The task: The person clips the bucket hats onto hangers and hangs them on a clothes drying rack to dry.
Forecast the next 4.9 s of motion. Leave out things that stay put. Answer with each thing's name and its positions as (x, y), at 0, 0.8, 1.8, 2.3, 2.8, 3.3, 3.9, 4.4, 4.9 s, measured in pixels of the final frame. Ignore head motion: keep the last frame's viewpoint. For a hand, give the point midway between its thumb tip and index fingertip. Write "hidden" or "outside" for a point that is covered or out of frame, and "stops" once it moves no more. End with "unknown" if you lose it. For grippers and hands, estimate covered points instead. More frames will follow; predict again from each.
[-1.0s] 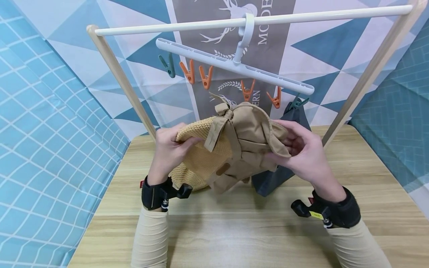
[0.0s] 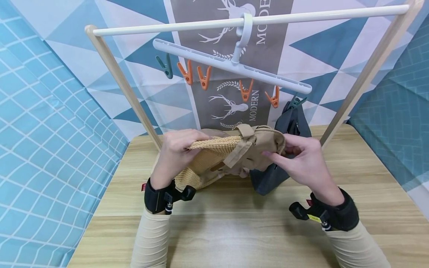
tan bucket hat with woven yellow brim: (235, 149) (241, 141) (232, 147) (234, 147) (235, 149) (241, 136) (241, 130) (225, 128) (234, 137)
left hand: (206, 141) (204, 133) (187, 134) (191, 134) (195, 134) (197, 131) (192, 125) (177, 119) (191, 128)
right hand: (263, 148) (278, 138) (273, 139) (261, 150) (265, 149) (282, 132) (282, 130) (285, 128) (267, 146)

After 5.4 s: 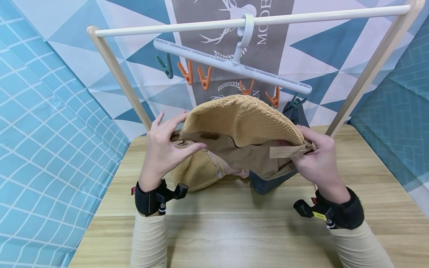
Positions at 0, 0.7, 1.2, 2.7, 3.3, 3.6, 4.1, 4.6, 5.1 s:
tan bucket hat with woven yellow brim: (241, 137) (241, 139) (231, 135) (221, 136) (217, 131) (217, 130) (217, 124) (221, 123) (221, 123)
left hand: (193, 130) (188, 141) (182, 131) (177, 135) (176, 138) (179, 136) (182, 134) stops
right hand: (280, 137) (278, 141) (275, 142) (273, 145) (273, 145) (272, 145) (273, 143) (286, 124) (313, 83)

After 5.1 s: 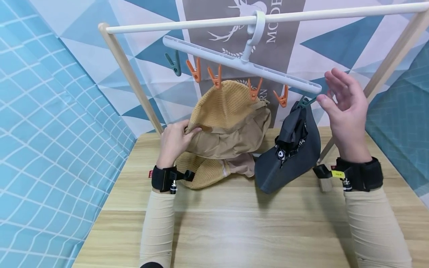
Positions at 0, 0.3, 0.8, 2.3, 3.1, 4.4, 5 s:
pale blue clip hanger with orange and green pegs: (244, 65) (244, 65) (245, 65) (240, 67) (233, 69) stops
right hand: (324, 83) (316, 86) (311, 87) (311, 94) (288, 110) (298, 87) (289, 59)

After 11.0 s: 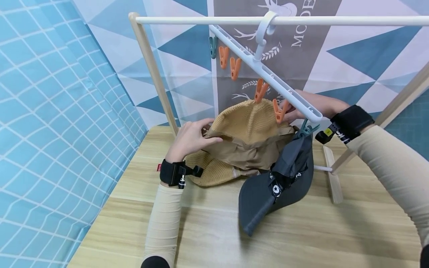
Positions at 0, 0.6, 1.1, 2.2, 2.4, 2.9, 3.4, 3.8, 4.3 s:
tan bucket hat with woven yellow brim: (247, 137) (251, 136) (254, 137) (255, 137) (255, 137) (254, 138) (256, 138) (256, 138) hidden
left hand: (215, 133) (231, 108) (240, 113) stops
right hand: (278, 119) (280, 117) (280, 117) (270, 83) (264, 87) (261, 87) (262, 89) (263, 90) unknown

